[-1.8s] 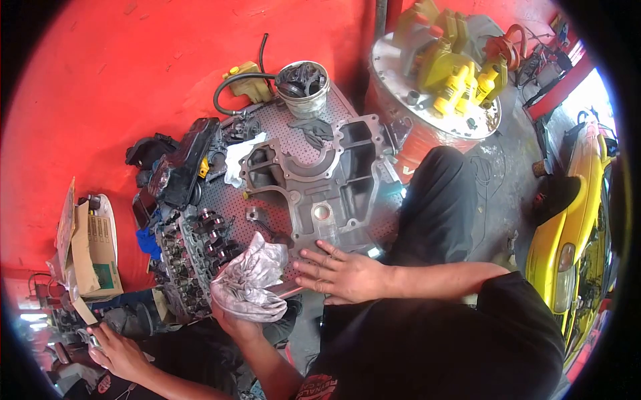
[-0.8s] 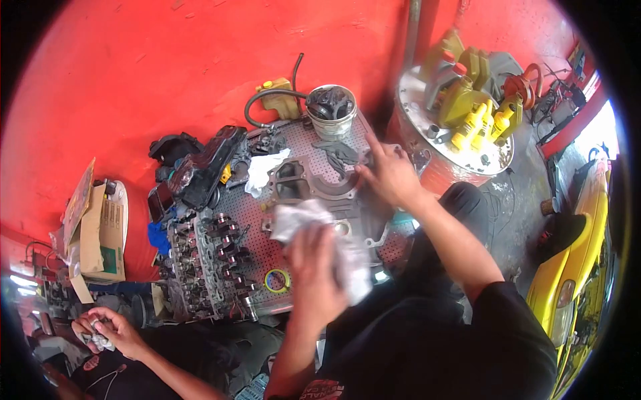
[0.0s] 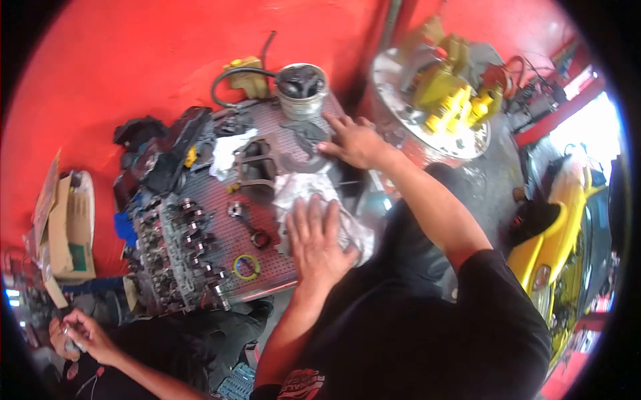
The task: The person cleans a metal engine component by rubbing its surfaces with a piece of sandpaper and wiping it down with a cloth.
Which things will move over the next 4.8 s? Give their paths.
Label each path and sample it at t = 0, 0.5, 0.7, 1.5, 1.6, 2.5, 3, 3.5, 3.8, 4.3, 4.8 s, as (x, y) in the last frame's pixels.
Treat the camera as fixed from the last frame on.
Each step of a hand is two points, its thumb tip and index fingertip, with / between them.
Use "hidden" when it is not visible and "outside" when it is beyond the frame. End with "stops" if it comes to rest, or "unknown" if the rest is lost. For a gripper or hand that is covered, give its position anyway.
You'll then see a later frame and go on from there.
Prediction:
stained white cloth: (316, 205) (317, 202) (309, 205) (309, 199) (309, 195) (403, 213) (350, 117) (338, 128) (340, 130) (322, 128) (408, 83)
left hand: (351, 244)/(334, 202) (349, 244)/(333, 202) (351, 245)/(328, 204) (350, 244)/(329, 203) (350, 243)/(328, 203) (398, 241)/(397, 210) (354, 228)/(337, 200) (350, 225)/(333, 205) stops
right hand: (321, 146)/(330, 114) (331, 183)/(338, 139) (323, 181)/(342, 140) (318, 146)/(325, 160) (319, 146)/(324, 161) (401, 217)/(392, 199) (354, 132)/(360, 119) (345, 130)/(340, 121) (347, 130)/(345, 119) (315, 125)/(306, 107) (405, 64)/(402, 54)

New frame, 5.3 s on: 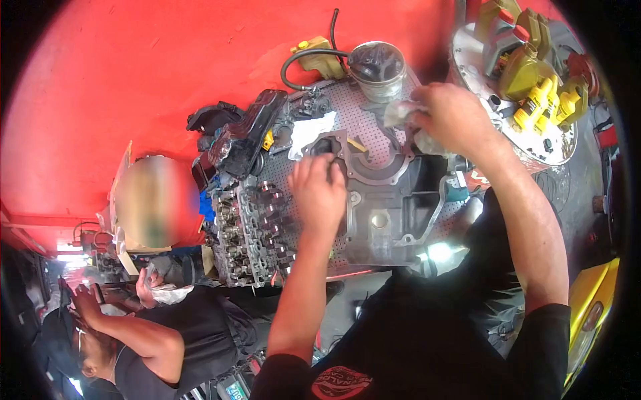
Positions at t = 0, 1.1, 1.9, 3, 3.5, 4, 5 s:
stained white cloth: (413, 122) (418, 132) (418, 137) (416, 141) (386, 148) (374, 145) (458, 121)
small dark sandpaper piece: (351, 241) (351, 241) (351, 241) (342, 244) (288, 228) (337, 137) (335, 147)
left hand: (337, 168)/(331, 159) (339, 150)/(335, 144) (326, 267)/(321, 269) (352, 245)/(349, 237) (282, 221)/(278, 217) (332, 136)/(317, 122) (333, 151)/(322, 148)
right hand: (420, 114)/(423, 104) (421, 133)/(413, 111) (414, 138)/(411, 120) (408, 136)/(411, 119) (369, 143)/(366, 122) (352, 119)/(360, 111) (403, 124)/(412, 122)

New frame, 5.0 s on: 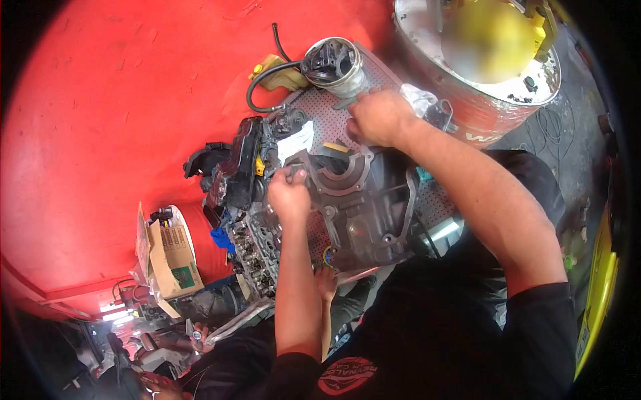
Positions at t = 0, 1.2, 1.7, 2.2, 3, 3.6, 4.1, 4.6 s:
small dark sandpaper piece: (294, 172) (289, 178) (299, 179) (301, 175) (304, 178) (305, 177) (304, 174) (308, 228)
left hand: (301, 171)/(292, 172) (288, 175)/(284, 177) (301, 178)/(298, 179) (302, 182)/(298, 174) (307, 181)/(302, 175) (305, 181)/(299, 175) (303, 180)/(298, 177) (317, 224)/(307, 219)

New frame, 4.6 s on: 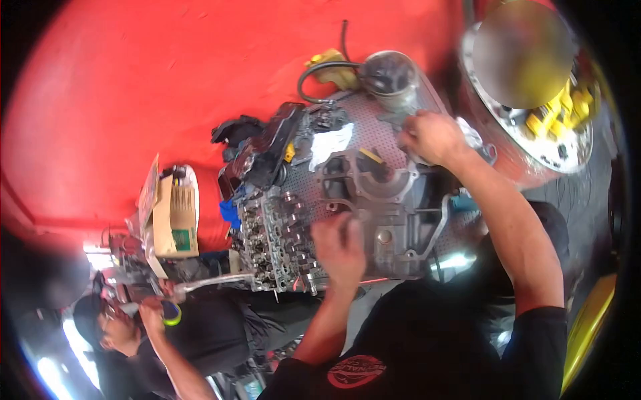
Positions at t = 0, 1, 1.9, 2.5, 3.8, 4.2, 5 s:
stained white cloth: (463, 134) (315, 158) (411, 169) (452, 155) (453, 151) (418, 159) (548, 185)
small dark sandpaper piece: (353, 225) (369, 245) (383, 252) (380, 259) (384, 250) (382, 253) (379, 256)
left hand: (353, 223)/(346, 216) (383, 253)/(372, 245) (389, 253)/(381, 244) stops
right hand: (408, 136)/(414, 130) (307, 149)/(312, 142) (397, 168)/(399, 142) (398, 165)/(404, 145) (399, 162)/(402, 141) (417, 156)/(419, 137) (568, 158)/(555, 148)

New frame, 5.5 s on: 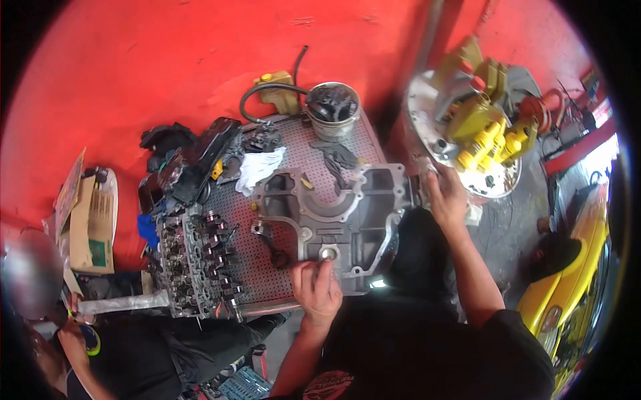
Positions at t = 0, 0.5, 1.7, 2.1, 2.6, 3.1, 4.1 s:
stained white cloth: (433, 188) (428, 180) (440, 215) (458, 225) (368, 244) (373, 245) (339, 297)
small dark sandpaper piece: (327, 268) (329, 264) (321, 271) (325, 273) (258, 268) (270, 230) (244, 235)
left hand: (327, 269)/(328, 261) (331, 267)/(329, 258) (334, 272)/(322, 257) (332, 274)/(326, 262) (270, 262)/(255, 255) (279, 229)/(265, 221) (248, 236)/(242, 233)
right hand: (431, 174)/(436, 165) (428, 175)/(434, 165) (442, 201)/(443, 188) (466, 212)/(466, 199) (371, 242)/(370, 229) (376, 245)/(377, 230) (345, 295)/(341, 283)

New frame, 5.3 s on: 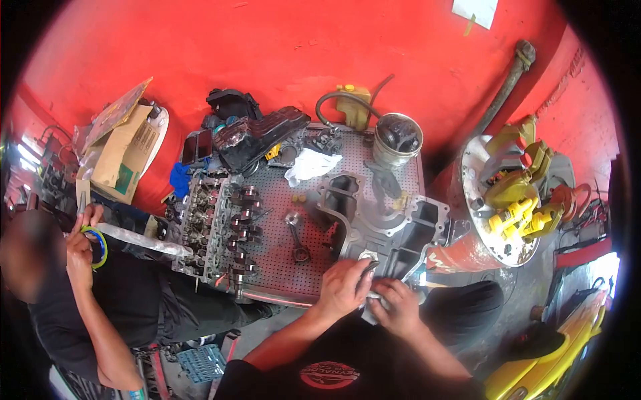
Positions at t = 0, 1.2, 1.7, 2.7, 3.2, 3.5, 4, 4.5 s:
stained white cloth: (375, 305) (376, 300) (375, 306) (378, 302) (428, 264) (416, 285) hidden hidden
left hand: (367, 273)/(365, 259) (370, 270)/(368, 251) (370, 270)/(363, 242) (369, 269)/(361, 247) (365, 268)/(356, 247) (368, 267)/(357, 246) (363, 266)/(352, 246) (362, 260)/(349, 241)
right hand: (371, 300)/(374, 287) (374, 300)/(379, 290) (375, 301)/(378, 288) (383, 300)/(385, 289) (426, 279)/(432, 274) (411, 293)/(416, 282) (381, 327)/(370, 296) (274, 155)/(277, 140)

